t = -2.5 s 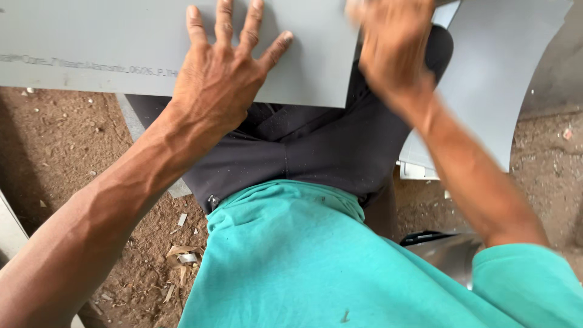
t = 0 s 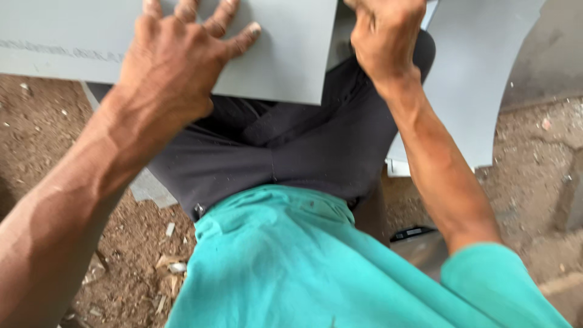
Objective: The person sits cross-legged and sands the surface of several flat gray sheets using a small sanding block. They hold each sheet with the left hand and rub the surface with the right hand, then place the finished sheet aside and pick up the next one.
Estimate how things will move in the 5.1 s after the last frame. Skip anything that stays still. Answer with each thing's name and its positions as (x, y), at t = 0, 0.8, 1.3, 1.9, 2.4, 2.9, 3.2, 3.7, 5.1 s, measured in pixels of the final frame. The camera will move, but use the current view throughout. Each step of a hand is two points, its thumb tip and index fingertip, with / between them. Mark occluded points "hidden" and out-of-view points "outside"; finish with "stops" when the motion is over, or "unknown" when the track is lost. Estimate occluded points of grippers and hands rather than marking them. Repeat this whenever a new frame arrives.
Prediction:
light gray metal sheet: (169, 44) outside outside (190, 22) (211, 35) (207, 36) (209, 36) (209, 41) (168, 10)
small dark sanding block: hidden (367, 70) (358, 142) outside (321, 42) (295, 85) (429, 81) (307, 106) (352, 88)
left hand: (202, 77)/(260, 30) (133, 72)/(140, 82) (343, 99)/(324, 17) (214, 88)/(256, 46) (245, 78)/(290, 28) (258, 80)/(297, 26) (254, 79)/(300, 29) (250, 78)/(295, 23) outside

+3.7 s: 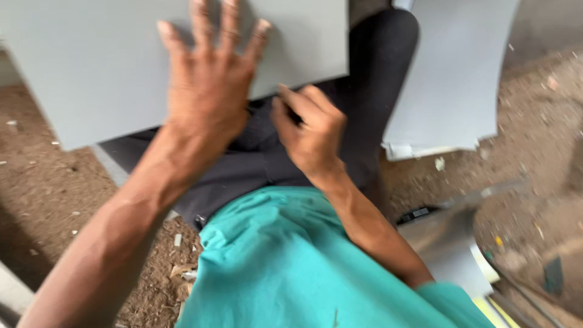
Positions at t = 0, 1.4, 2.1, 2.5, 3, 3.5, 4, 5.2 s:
light gray metal sheet: (178, 55) (127, 31) (468, 55) (465, 45) stops
small dark sanding block: (288, 108) (331, 82) (372, 174) (350, 135) (327, 126) (344, 111) (351, 101) (342, 103)
left hand: (228, 85)/(263, 22) outside (444, 86)/(437, 56) (449, 246)/(469, 226) (462, 256)/(486, 210) outside (150, 39)/outside unknown
right hand: (299, 92)/(305, 88) (299, 91)/(309, 101) (365, 161)/(356, 164) (336, 125)/(338, 125) (314, 121)/(315, 116) (328, 101)/(332, 92) (339, 88)/(335, 83) (342, 96)/(325, 91)

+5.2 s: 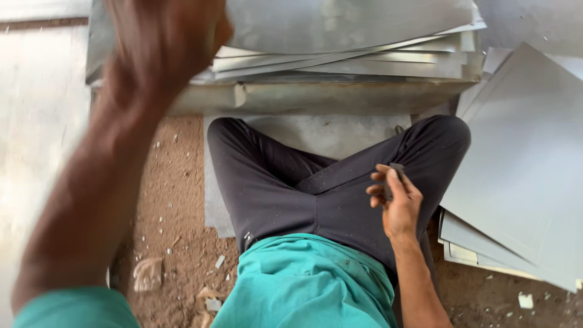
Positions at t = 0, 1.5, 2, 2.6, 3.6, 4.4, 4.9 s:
dark gray metal sheet: (305, 23) (272, 103) (287, 103) (288, 99) (266, 96) (284, 93) (253, 112)
small dark sanding block: (393, 179) (394, 91) (411, 132) (441, 149) (372, 67) (441, 174) (361, 91)
right hand: (393, 173)/(380, 168) (397, 107)/(390, 102) (413, 143)/(417, 138) (444, 146)/(441, 142) (368, 64)/(362, 58) (451, 158)/(433, 153) (368, 94)/(366, 88)

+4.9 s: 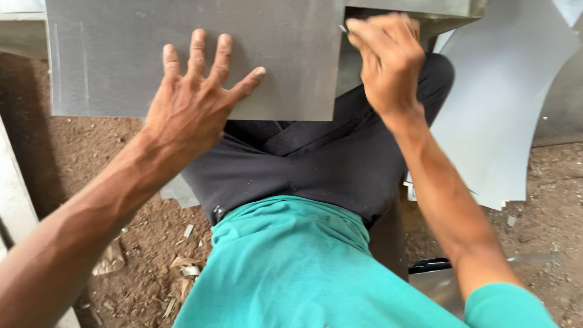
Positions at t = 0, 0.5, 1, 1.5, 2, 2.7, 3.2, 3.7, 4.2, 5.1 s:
dark gray metal sheet: (196, 55) (190, 73) (242, 63) (237, 62) (233, 62) (181, 48) (178, 54) (191, 33) (207, 44) (246, 50)
small dark sanding block: (346, 29) (367, 57) (385, 81) (435, 85) (313, 102) (356, 107) (378, 110) (412, 79) (426, 84) (456, 96)
left hand: (217, 101)/(257, 69) (220, 107)/(257, 71) (272, 115)/(309, 50) (267, 106)/(307, 47) (264, 97)/(302, 50) (246, 80)/(276, 42) (144, 98)/(212, 80) (262, 74)/(304, 22) (243, 96)/(298, 70) (276, 102)/(332, 52)
right hand: (354, 34)/(353, 26) (332, 42)/(331, 48) (382, 85)/(388, 77) (434, 72)/(425, 77) (329, 98)/(335, 100) (347, 23)/(338, 16) (379, 115)/(378, 109) (406, 80)/(413, 66) unknown

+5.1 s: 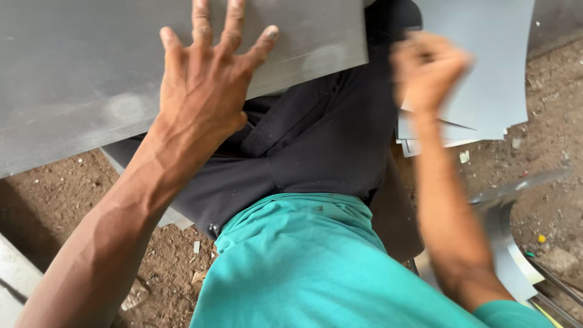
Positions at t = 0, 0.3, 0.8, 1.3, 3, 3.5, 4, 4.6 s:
dark gray metal sheet: (173, 62) (185, 68) (182, 75) (154, 65) (133, 80) (140, 81) (131, 104) (174, 78)
small dark sanding block: (417, 50) (376, 68) (364, 75) (379, 80) outside hidden hidden (339, 54)
left hand: (229, 106)/(270, 33) (235, 106)/(272, 33) (235, 94)/(270, 34) (153, 82)/(216, 35) (186, 110)/(213, 58) (208, 95)/(230, 33) (203, 128)/(224, 81) (228, 101)/(262, 37)
right hand: (384, 35)/(383, 53) (371, 74)/(375, 57) (349, 77)/(354, 64) (379, 72)/(382, 57) outside (288, 144)/(283, 144) unknown

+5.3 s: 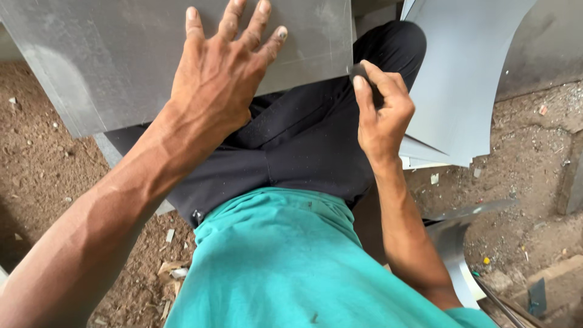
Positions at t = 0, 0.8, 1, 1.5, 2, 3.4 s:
dark gray metal sheet: (187, 53) (100, 44) (92, 40) (120, 22) outside outside
small dark sanding block: (359, 73) (341, 66) (337, 64) (325, 59) (122, 141) (335, 119)
left hand: (238, 83)/(280, 31) (163, 90)/(216, 42) (160, 82)/(211, 29) (146, 72)/(166, 82) outside outside

